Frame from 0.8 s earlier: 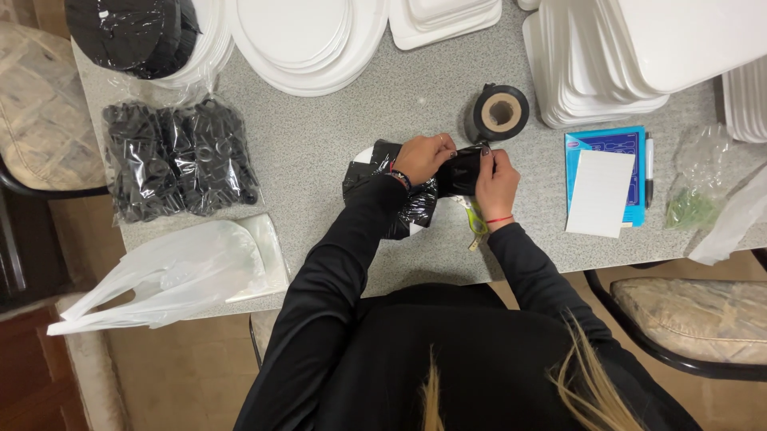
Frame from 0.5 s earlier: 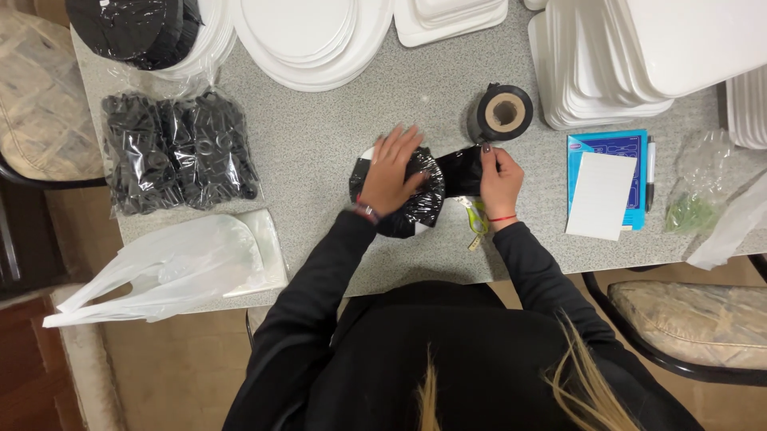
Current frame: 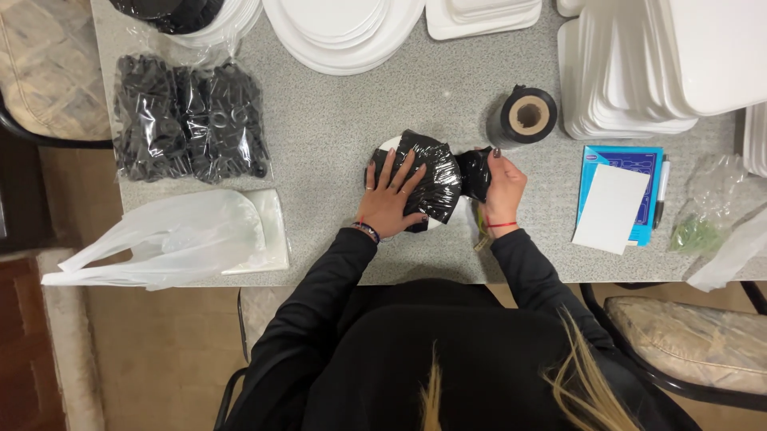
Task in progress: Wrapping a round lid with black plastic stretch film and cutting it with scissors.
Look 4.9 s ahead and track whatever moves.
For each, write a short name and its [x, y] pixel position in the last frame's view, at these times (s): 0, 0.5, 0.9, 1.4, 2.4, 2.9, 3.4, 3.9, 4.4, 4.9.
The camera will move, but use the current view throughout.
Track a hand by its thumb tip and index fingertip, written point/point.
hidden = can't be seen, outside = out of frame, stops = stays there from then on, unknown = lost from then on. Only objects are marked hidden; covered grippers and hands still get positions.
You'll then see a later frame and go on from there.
left hand: [427, 219]/[424, 166] [428, 220]/[423, 166] [426, 217]/[401, 155] [388, 186]/[386, 150] [381, 178]/[393, 152] [386, 179]/[393, 152] [384, 179]/[398, 154] [387, 180]/[393, 153] [391, 177]/[392, 149] [375, 201]/[364, 189]
right hand: [496, 150]/[480, 154] [439, 161]/[431, 161] [411, 175]/[417, 165] [402, 191]/[413, 167] [435, 205]/[422, 186] [396, 222]/[409, 178] [391, 243]/[392, 195] [420, 228]/[425, 182] [376, 228]/[392, 180] [463, 176]/[462, 172]

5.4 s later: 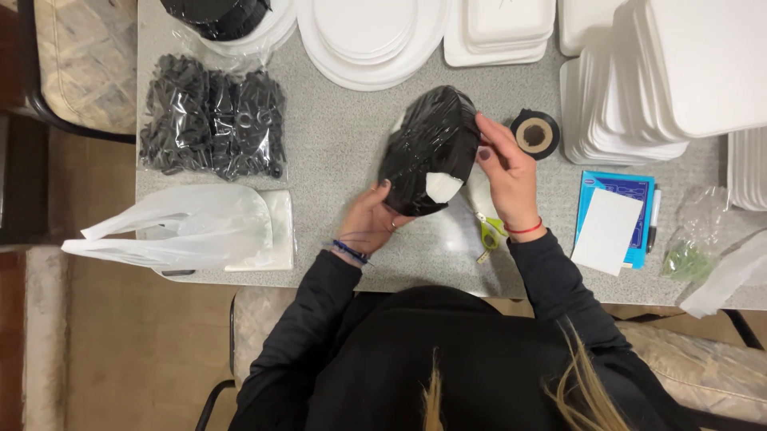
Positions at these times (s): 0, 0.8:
right hand: [482, 149]/[479, 121] [465, 148]/[479, 114]

